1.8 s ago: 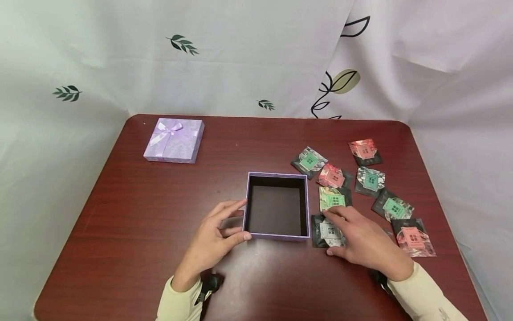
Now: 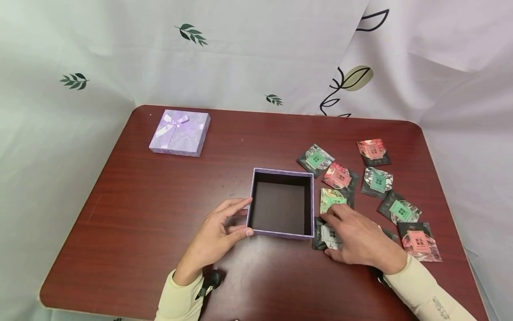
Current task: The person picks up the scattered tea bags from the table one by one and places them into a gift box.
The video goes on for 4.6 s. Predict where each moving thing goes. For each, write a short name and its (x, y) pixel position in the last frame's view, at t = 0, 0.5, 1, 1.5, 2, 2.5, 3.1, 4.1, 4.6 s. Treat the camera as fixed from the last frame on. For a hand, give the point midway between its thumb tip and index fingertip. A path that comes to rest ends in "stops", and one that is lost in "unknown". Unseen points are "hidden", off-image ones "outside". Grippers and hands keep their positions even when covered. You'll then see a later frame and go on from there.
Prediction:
white and black tea bag: (329, 234) (335, 228) (344, 207) (304, 197) (275, 196) (266, 200) (260, 202) (269, 200) (269, 200)
right hand: (321, 237) (330, 231) (340, 208) (301, 197) (275, 196) (265, 202) (260, 202) (299, 186) (321, 191)

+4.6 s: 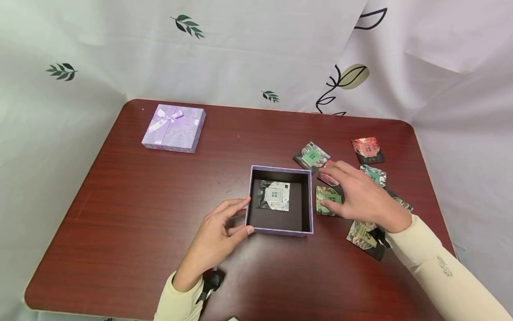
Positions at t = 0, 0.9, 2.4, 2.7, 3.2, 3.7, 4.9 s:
green and yellow tea bag: (329, 200) (332, 201) (335, 196) (335, 191) (315, 191) (277, 196) (262, 197)
right hand: (319, 188) (329, 202) (332, 197) (331, 194) (310, 193) (274, 197) (261, 200)

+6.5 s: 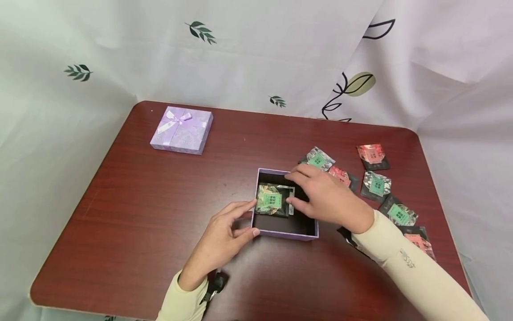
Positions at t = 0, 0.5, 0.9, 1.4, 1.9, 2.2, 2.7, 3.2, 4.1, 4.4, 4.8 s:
red and black tea bag: (341, 177) (341, 177) (341, 177) (337, 178) (339, 178) (339, 178) (341, 176) (339, 173) (304, 187) (288, 192) (273, 195)
right hand: (284, 191) (321, 173) (331, 176) (335, 179) (337, 178) (337, 179) (338, 178) (334, 175) (297, 191) (281, 196) (268, 198)

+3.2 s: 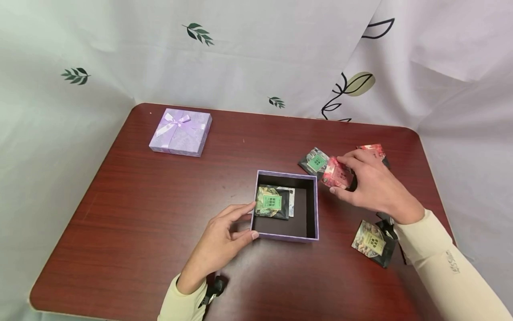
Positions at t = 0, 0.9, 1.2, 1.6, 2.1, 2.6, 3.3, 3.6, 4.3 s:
red and black tea bag: (338, 175) (302, 190) (285, 195) (269, 198) (264, 201) (263, 203) (269, 205) stops
right hand: (334, 176) (297, 192) (281, 198) (267, 200) (264, 205) (262, 204) (270, 194) (283, 175) (310, 156)

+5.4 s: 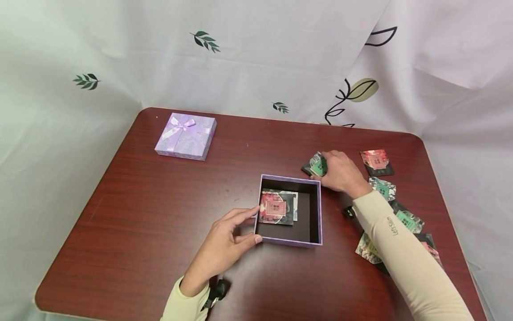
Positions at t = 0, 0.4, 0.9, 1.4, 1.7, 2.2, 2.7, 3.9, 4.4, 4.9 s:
green and grey tea bag: (317, 166) (319, 161) (323, 154) (306, 166) (292, 183) (279, 200) (276, 205) stops
right hand: (317, 165) (320, 160) (323, 153) (306, 166) (290, 183) (276, 201) (272, 206) (270, 207) (280, 197) (323, 162)

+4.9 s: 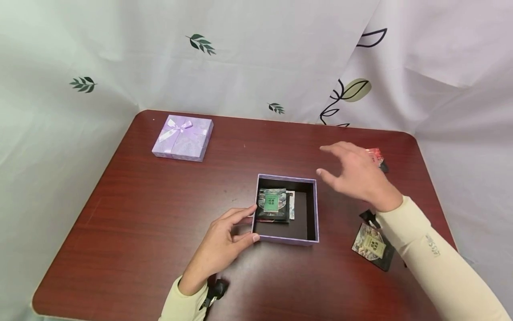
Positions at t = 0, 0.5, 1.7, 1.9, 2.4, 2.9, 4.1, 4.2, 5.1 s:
coral red and black tea bag: (377, 158) (377, 158) (368, 158) (368, 158) (363, 151) (344, 148) (280, 195) (277, 199) (266, 208)
right hand: (318, 160) (350, 150) (369, 157) (369, 157) (364, 150) (345, 146) (278, 194) (275, 198) (265, 207)

